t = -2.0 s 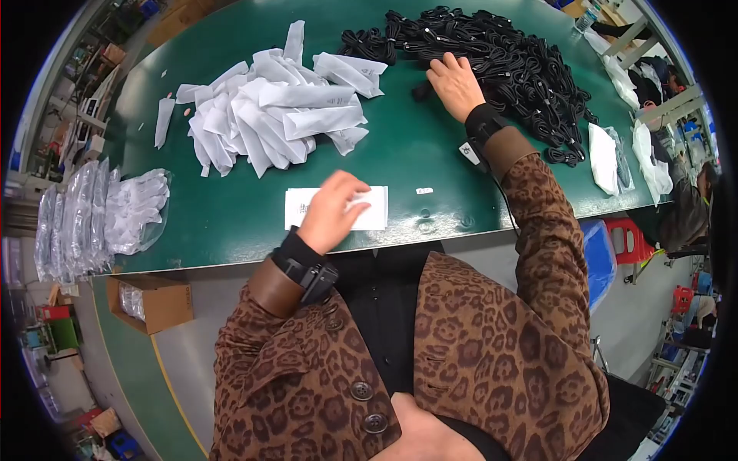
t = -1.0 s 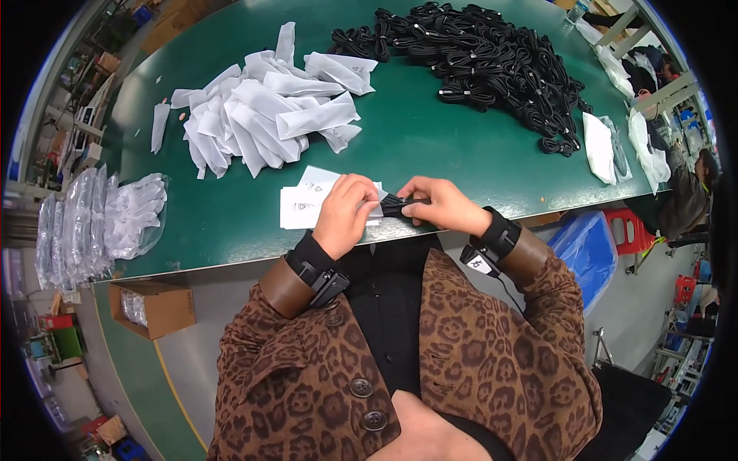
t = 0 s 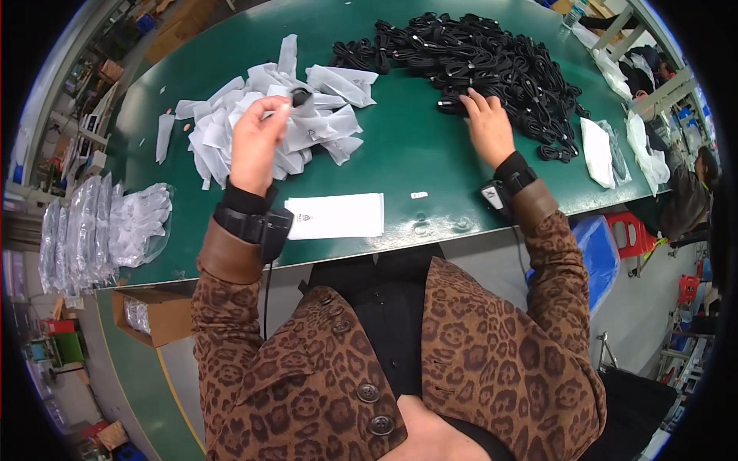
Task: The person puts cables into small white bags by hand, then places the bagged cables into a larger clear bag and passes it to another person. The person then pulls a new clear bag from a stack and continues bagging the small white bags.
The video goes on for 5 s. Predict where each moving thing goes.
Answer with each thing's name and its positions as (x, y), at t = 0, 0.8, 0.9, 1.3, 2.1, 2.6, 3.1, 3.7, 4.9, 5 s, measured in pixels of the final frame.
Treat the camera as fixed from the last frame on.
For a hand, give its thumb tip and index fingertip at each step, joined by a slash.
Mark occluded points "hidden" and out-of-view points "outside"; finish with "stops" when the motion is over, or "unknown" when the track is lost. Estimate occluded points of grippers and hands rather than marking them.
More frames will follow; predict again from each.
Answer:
coiled black cable: (459, 106) (444, 149) (432, 158) (403, 197) (391, 218) hidden hidden hidden hidden hidden
small white bag: (334, 216) (334, 216) (334, 216) (333, 217) (339, 199) (365, 179) (309, 108) stops
coiled black cable: hidden (493, 129) (493, 129) (493, 129) (493, 129) (493, 129) (485, 138) (402, 211) hidden hidden
small white bag: hidden hidden hidden hidden hidden (340, 217) (340, 217) (335, 216) (279, 108) (279, 113)
left hand: (279, 105)/(287, 100) (282, 134)/(276, 124) (344, 197)/(342, 181) (365, 214)/(364, 210) (370, 207)/(367, 203) (349, 162)/(349, 163) (364, 209)/(364, 200) (365, 210)/(361, 208) (246, 106)/(252, 99) (247, 110)/(250, 103)
right hand: (469, 117)/(465, 97) (454, 163)/(450, 144) (443, 173)/(437, 152) (420, 213)/(409, 188) (408, 221)/(397, 204) (411, 181)/(403, 161) (484, 145)/(492, 132) (407, 219)/(408, 209) (536, 137)/(542, 132) (542, 145)/(548, 141)

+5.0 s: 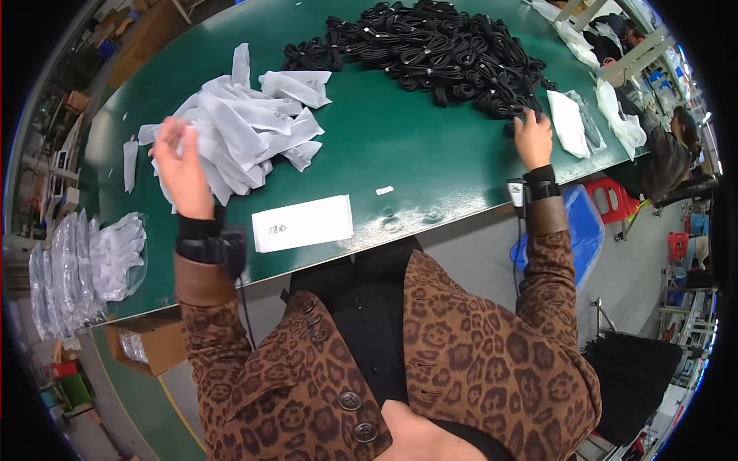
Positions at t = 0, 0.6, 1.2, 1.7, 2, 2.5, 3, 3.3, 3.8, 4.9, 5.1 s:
coiled black cable: (519, 124) (404, 163) (370, 199) (372, 199) (366, 208) (365, 199) (358, 179) hidden hidden hidden hidden
small white bag: (302, 224) (305, 222) (303, 221) (302, 221) (303, 220) (317, 208) (332, 199) (307, 134) (236, 145) stops
coiled black cable: hidden hidden hidden hidden hidden hidden hidden hidden (409, 99) (379, 218) (379, 216)
left hand: (204, 126)/(206, 117) (346, 222)/(341, 214) (343, 213)/(336, 209) (344, 214)/(341, 210) (338, 210)/(334, 206) (341, 197)/(338, 193) (335, 173)/(331, 171) (277, 130)/(284, 127) (308, 193)/(304, 180) (339, 214)/(337, 212) (336, 212)/(333, 210)
right hand: (511, 123)/(517, 118) (421, 165)/(418, 152) (389, 207)/(375, 184) (391, 209)/(378, 187) (388, 215)/(373, 195) (374, 200)/(365, 183) (358, 188)/(369, 173) (421, 91)/(422, 76) (421, 113)/(425, 101) (386, 206)/(377, 213) (389, 200)/(381, 212)

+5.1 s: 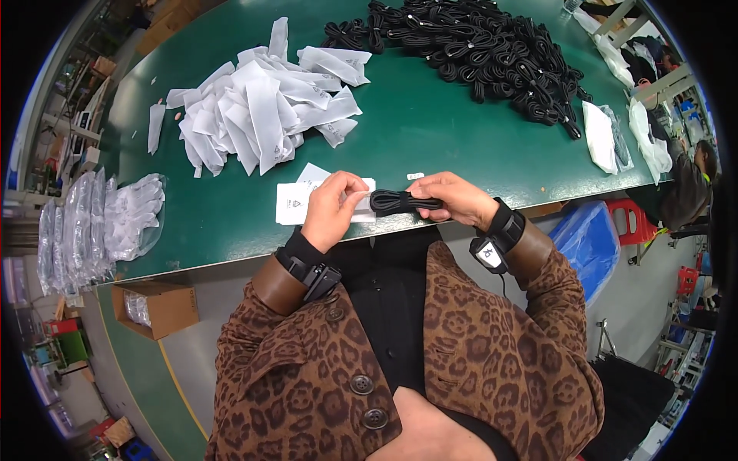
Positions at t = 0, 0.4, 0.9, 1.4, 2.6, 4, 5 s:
coiled black cable: (404, 203) (401, 205) (395, 205) (396, 190) (367, 164) hidden hidden
small white bag: (333, 191) (333, 190) (332, 201) (330, 191) (368, 183) (289, 105) (289, 105)
coiled black cable: hidden hidden hidden hidden hidden (448, 137) (389, 206)
left hand: (361, 194)/(358, 192) (366, 200)/(363, 199) (366, 200)/(362, 197) (367, 187)/(364, 186) (356, 138)/(370, 138) (360, 196)/(355, 194) (355, 194)/(353, 193)
right hand: (415, 189)/(405, 199) (411, 190)/(405, 202) (402, 193)/(400, 204) (404, 193)/(398, 186) (377, 181)/(369, 160) (466, 154)/(466, 142) (426, 216)/(415, 207)

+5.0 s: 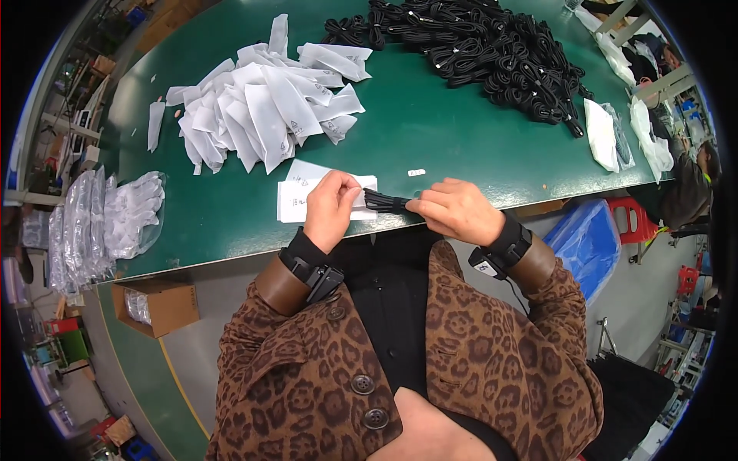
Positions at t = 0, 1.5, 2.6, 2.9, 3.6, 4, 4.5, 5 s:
small white bag: (325, 187) (253, 57) (292, 101) stops
coiled black cable: hidden (458, 104) (394, 198) (406, 201) (372, 160) hidden hidden hidden
small white bag: hidden (326, 201) (331, 198) (334, 194) (357, 176) (304, 64) stops
coiled black cable: hidden hidden hidden hidden hidden (455, 63) (413, 131) (390, 202)
left hand: (356, 191)/(353, 189) (216, 53)/(223, 49) (364, 196)/(361, 192) (366, 196)/(366, 194) (351, 153)/(348, 152) (303, 136)/(298, 119) (359, 200)/(355, 196) (364, 197)/(361, 195)
right hand: (427, 213)/(416, 203) (462, 122)/(467, 106) (419, 204)/(402, 185) (417, 207)/(403, 194) (400, 168)/(387, 148) (470, 70)/(458, 50) (417, 144)/(415, 117) (404, 207)/(386, 184)

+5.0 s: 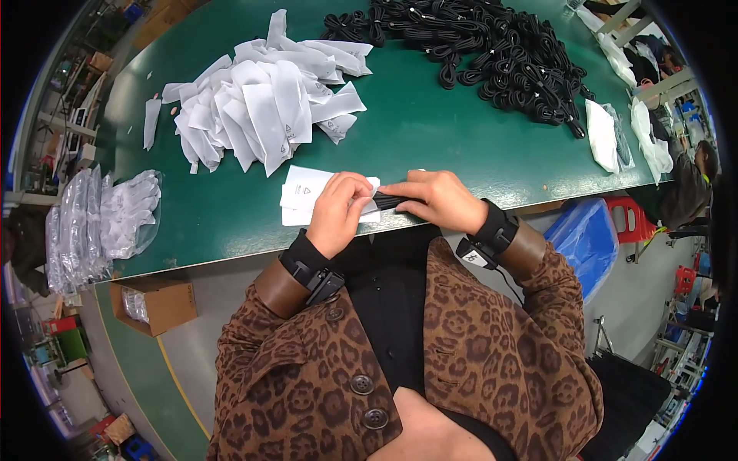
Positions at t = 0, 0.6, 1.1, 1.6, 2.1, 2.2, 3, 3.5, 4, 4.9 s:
coiled black cable: (390, 202) (381, 183) (384, 158) hidden hidden hidden hidden hidden hidden hidden
small white bag: (329, 190) (334, 177) (361, 182) (353, 140) (282, 48) (282, 48) (282, 48) (282, 48) (282, 48) hidden
coiled black cable: (449, 71) (449, 71) (449, 71) (449, 71) (455, 77) (445, 89) (395, 188) (409, 205) (393, 193) hidden
small white bag: hidden hidden hidden (338, 201) (338, 201) (338, 201) (332, 200) (337, 196) (346, 196) (321, 75)
left hand: (364, 197)/(361, 195) (358, 180)/(354, 175) (360, 165)/(357, 162) (350, 110)/(354, 109) (320, 153)/(315, 136) (357, 190)/(355, 176) (360, 193)/(356, 191) (368, 198)/(367, 195) (369, 189)/(367, 186) (281, 120)/(276, 105)
right hand: (404, 207)/(386, 184) (398, 192)/(392, 177) (388, 175)/(386, 150) (381, 134)/(367, 115) (447, 85)/(447, 70) (438, 102)/(437, 88) (425, 195)/(408, 175) (421, 195)/(405, 207) (404, 191)/(405, 178) (527, 96)/(536, 72)

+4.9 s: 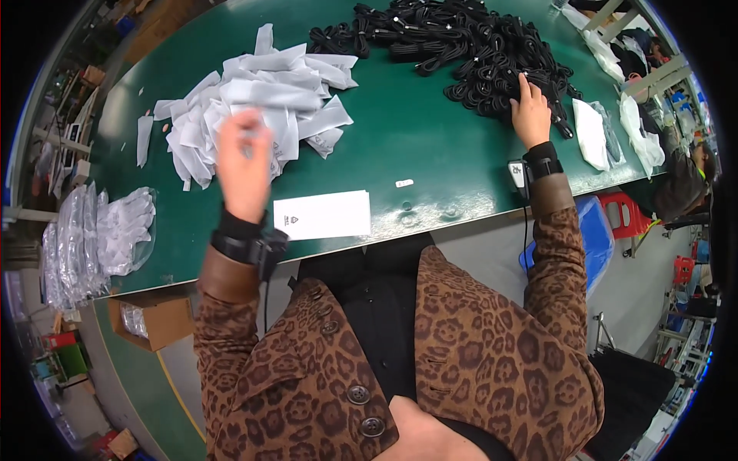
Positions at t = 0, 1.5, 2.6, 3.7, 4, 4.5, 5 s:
coiled black cable: (525, 98) (388, 198) hidden hidden hidden hidden hidden
small white bag: (322, 216) (348, 202) (260, 88) (260, 88) (260, 88) hidden hidden
coiled black cable: hidden (476, 129) (422, 155) (394, 208) (384, 201) hidden hidden
small white bag: hidden hidden (325, 219) (326, 205) (347, 209) (257, 87) (260, 94)
left hand: (271, 135)/(266, 120) (360, 192)/(355, 189) (363, 214)/(360, 210) (363, 207)/(362, 204) (360, 198)/(358, 194) (229, 83)/(232, 73) (366, 218)/(360, 213)
right hand: (515, 99)/(523, 74) (391, 202)/(388, 187) (435, 166)/(433, 153) (395, 203)/(403, 198) (390, 204)/(386, 187) (468, 116)/(461, 96) (450, 133)/(452, 118)

